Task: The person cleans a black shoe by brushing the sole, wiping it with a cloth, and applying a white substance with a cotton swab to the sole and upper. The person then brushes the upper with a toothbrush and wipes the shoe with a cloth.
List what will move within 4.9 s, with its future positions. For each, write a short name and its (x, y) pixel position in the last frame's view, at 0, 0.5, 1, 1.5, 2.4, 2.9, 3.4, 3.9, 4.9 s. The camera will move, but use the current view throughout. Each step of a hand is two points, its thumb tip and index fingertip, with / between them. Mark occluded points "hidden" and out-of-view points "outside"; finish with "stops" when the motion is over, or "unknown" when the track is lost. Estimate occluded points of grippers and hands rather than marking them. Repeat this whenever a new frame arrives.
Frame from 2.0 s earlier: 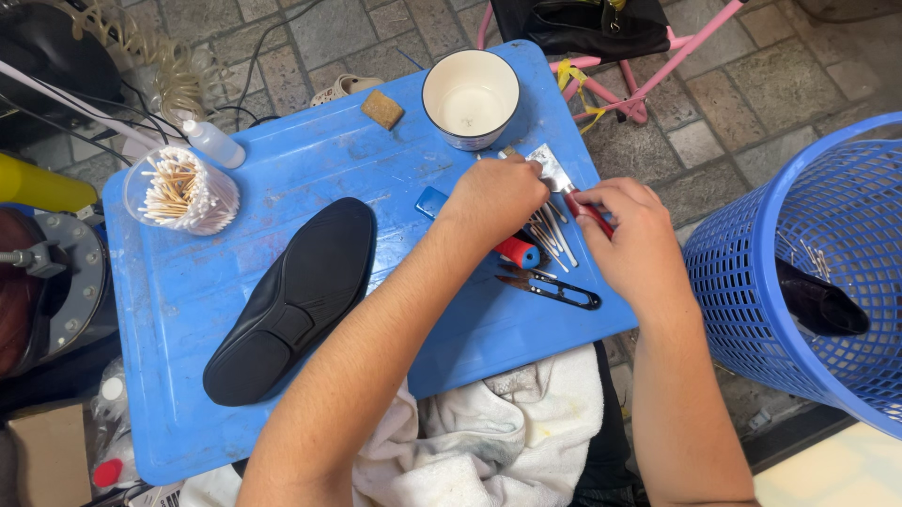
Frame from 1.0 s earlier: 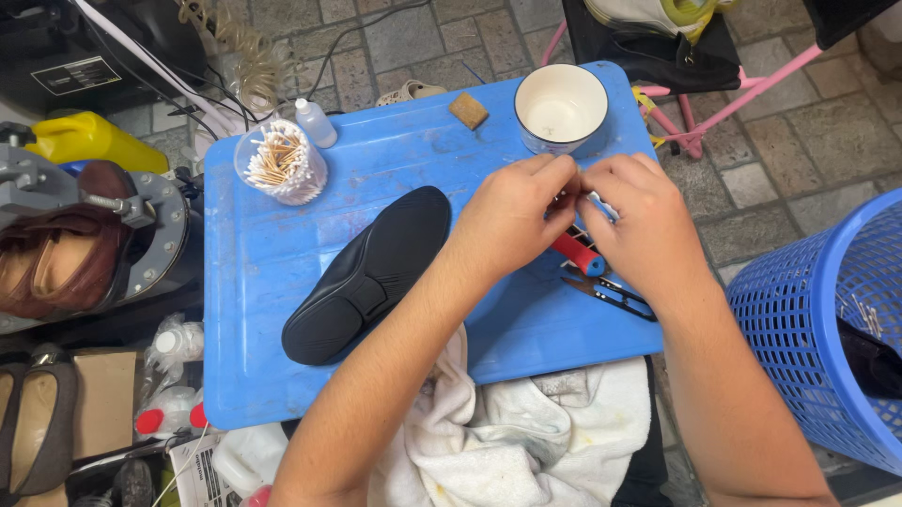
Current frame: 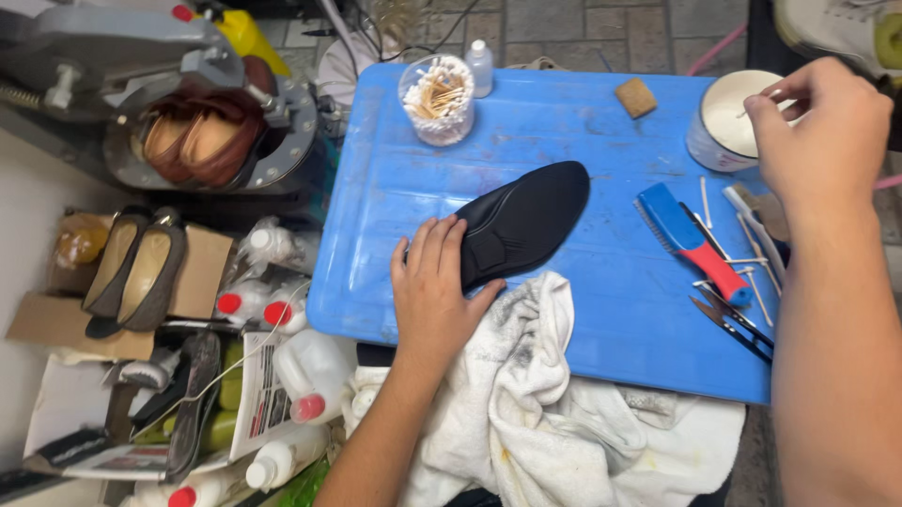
cotton swab: (761, 107) (511, 222) (491, 234) (486, 237) (497, 249) (498, 252) (499, 260) (498, 257) (495, 250)
left hand: (501, 284)/(460, 221) (487, 286)/(455, 224) (485, 284)/(452, 235) stops
right hand: (753, 105)/(775, 107) (516, 215)/(520, 210) (485, 239)/(486, 231) (480, 240)/(483, 233) (485, 254)/(493, 250) (483, 258)/(494, 256) (488, 266)/(494, 262) (487, 258)/(501, 258) (484, 253)/(496, 254)

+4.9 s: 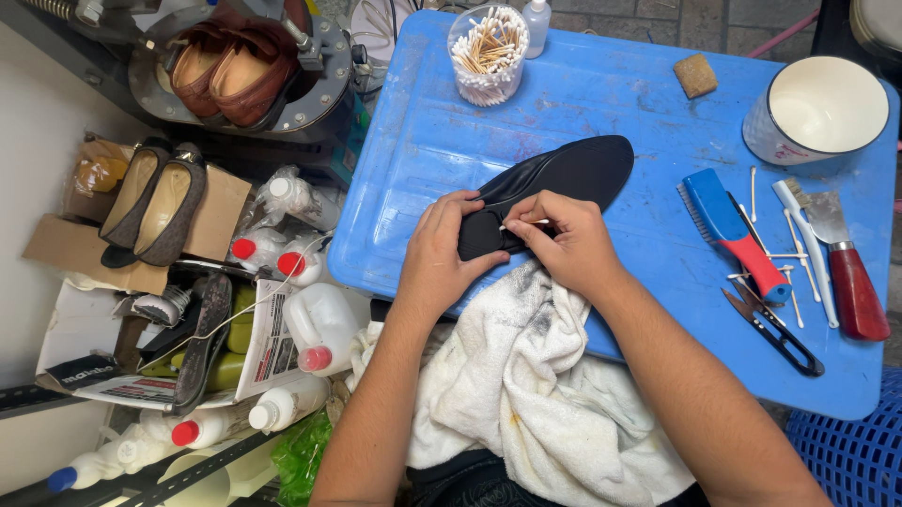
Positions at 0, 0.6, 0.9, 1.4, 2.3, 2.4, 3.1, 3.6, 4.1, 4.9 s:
cotton swab: (526, 224) (517, 242) (533, 220) (523, 213) (522, 213) (526, 212) (527, 218) (560, 200) (586, 172) (649, 157)
right hand: (513, 226)/(526, 228) (505, 249)/(523, 247) (519, 224)/(532, 227) (512, 214)/(526, 219) (513, 213)/(529, 219) (519, 210)/(531, 217) (515, 220)/(531, 224) (549, 203)/(561, 201) (578, 172)/(587, 172) (644, 159)/(665, 118)

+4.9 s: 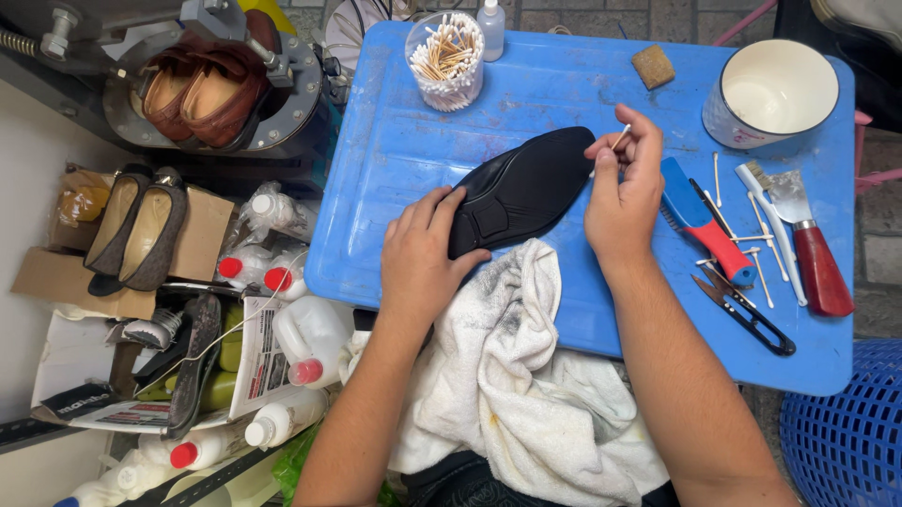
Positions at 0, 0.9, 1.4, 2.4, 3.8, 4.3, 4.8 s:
black leather loafer: (517, 192) (547, 171) (596, 170) (594, 204) (485, 178) (471, 174) (485, 161)
white toothbrush: (775, 231) (775, 231) (775, 231) (775, 231) (763, 207) (766, 208) (862, 121)
left hand: (487, 255)/(459, 186) (499, 257)/(488, 226) (536, 301)/(478, 210) (576, 180)/(580, 114) (421, 193)/(433, 187) (427, 181)/(425, 172) (462, 215)/(443, 189)
right hand: (605, 153)/(620, 112) (594, 185)/(591, 108) (675, 152)/(592, 98) (698, 137)/(604, 116) (769, 225)/(796, 227) (770, 226)/(785, 222) (878, 148)/(874, 143)

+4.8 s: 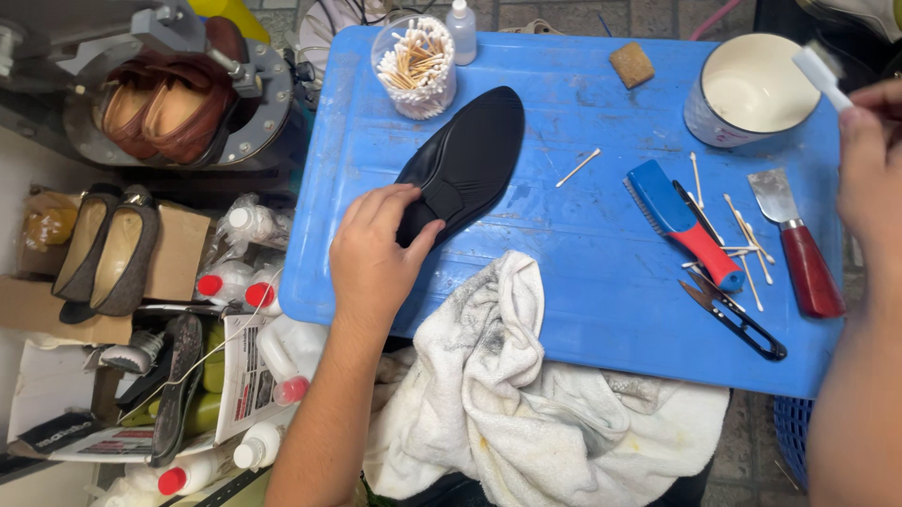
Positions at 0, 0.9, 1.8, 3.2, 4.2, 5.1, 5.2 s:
black leather loafer: (457, 165) (455, 168) (502, 232) (502, 211) (511, 214) (501, 218) (501, 217)
white toothbrush: (840, 101) (763, 88) (772, 96) (611, 220) (583, 234) (589, 213) (566, 224)
left hand: (437, 222)/(415, 196) (439, 230)/(399, 192) (530, 283)/(525, 253) (523, 234)/(521, 228) (510, 221)/(525, 219) (488, 200)/(498, 215) (486, 197)/(499, 209)
right hand: (857, 128)/(852, 123) (785, 106)/(776, 84) (802, 111)/(776, 87) (616, 249)/(615, 221) (588, 265)/(587, 236) (592, 243)/(595, 215) (570, 251)/(571, 223)

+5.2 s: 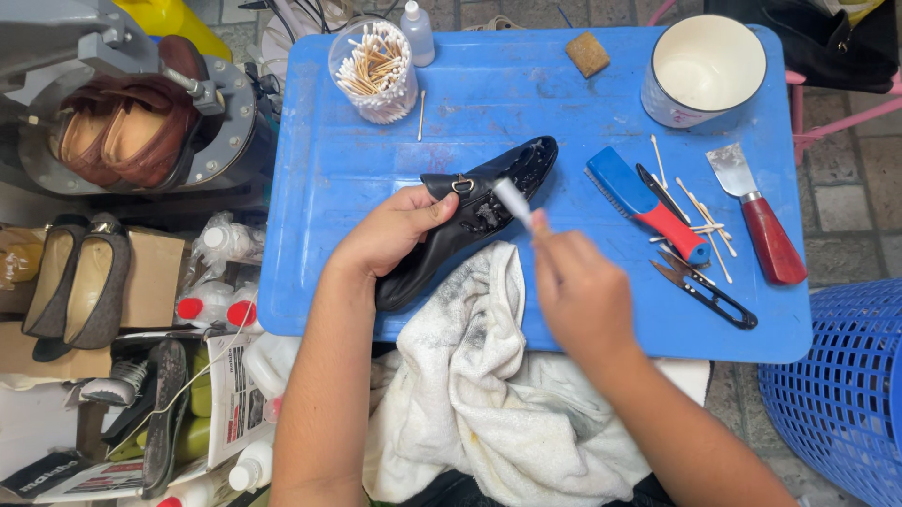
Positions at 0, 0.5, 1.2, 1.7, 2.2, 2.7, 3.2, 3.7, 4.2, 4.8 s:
black leather loafer: (469, 217) (473, 215) (472, 218) (475, 220) (475, 221) (484, 177) (478, 165) (473, 171) stops
white toothbrush: (527, 218) (489, 245) (495, 239) (580, 173) (543, 213) (524, 189) (511, 181) (527, 159) (498, 179) (441, 253)
left hand: (453, 199)/(467, 209) (450, 190)/(453, 217) (446, 184)/(451, 215) (455, 195)/(462, 224) (454, 196)/(457, 224) (458, 135)/(474, 160) (469, 265)/(428, 221) (465, 262)/(417, 234) stops
right hand: (535, 245)/(533, 217) (503, 273)/(493, 245) (504, 262)/(497, 237) (587, 197)/(586, 175) (553, 237)/(551, 214) (531, 217)/(531, 186) (523, 208)/(516, 175) (540, 183)/(532, 156) (512, 214)/(501, 186) (459, 274)/(445, 249)

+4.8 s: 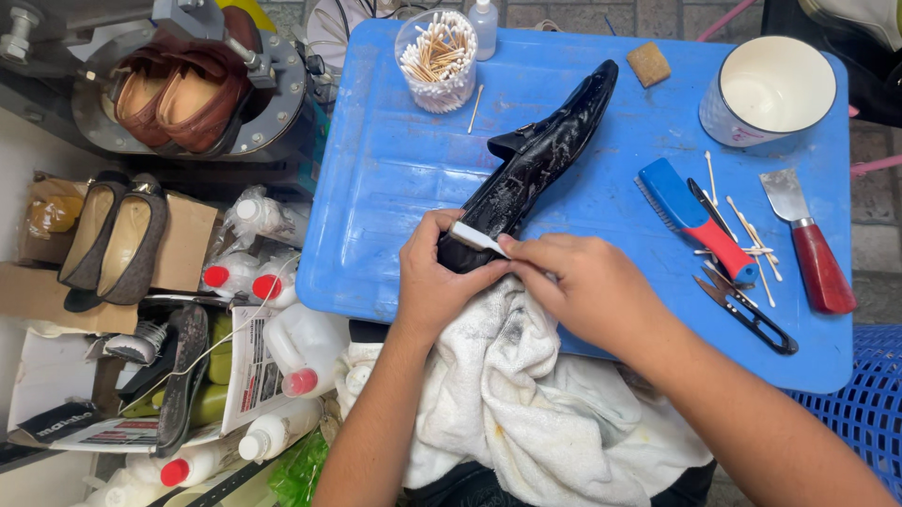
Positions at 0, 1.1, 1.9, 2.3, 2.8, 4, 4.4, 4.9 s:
black leather loafer: (528, 168) (527, 168) (523, 162) (538, 164) (539, 157) (550, 153) (554, 157) (550, 150)
white toothbrush: (498, 248) (540, 224) (794, 84) (578, 210) (540, 228) (522, 257) (530, 244) (535, 233)
left hand: (511, 264)/(465, 223) (507, 264)/(467, 234) (494, 272)/(466, 220) (510, 274)/(483, 227) (516, 273)/(481, 225) (523, 262)/(478, 193) (528, 266)/(470, 183) (528, 261)/(460, 178)
right hand: (513, 271)/(501, 244) (555, 245)/(549, 222) (819, 100)/(816, 80) (596, 240)/(590, 209) (552, 271)/(536, 236) (538, 281)/(526, 250) (541, 272)/(531, 244) (548, 257)/(539, 230)

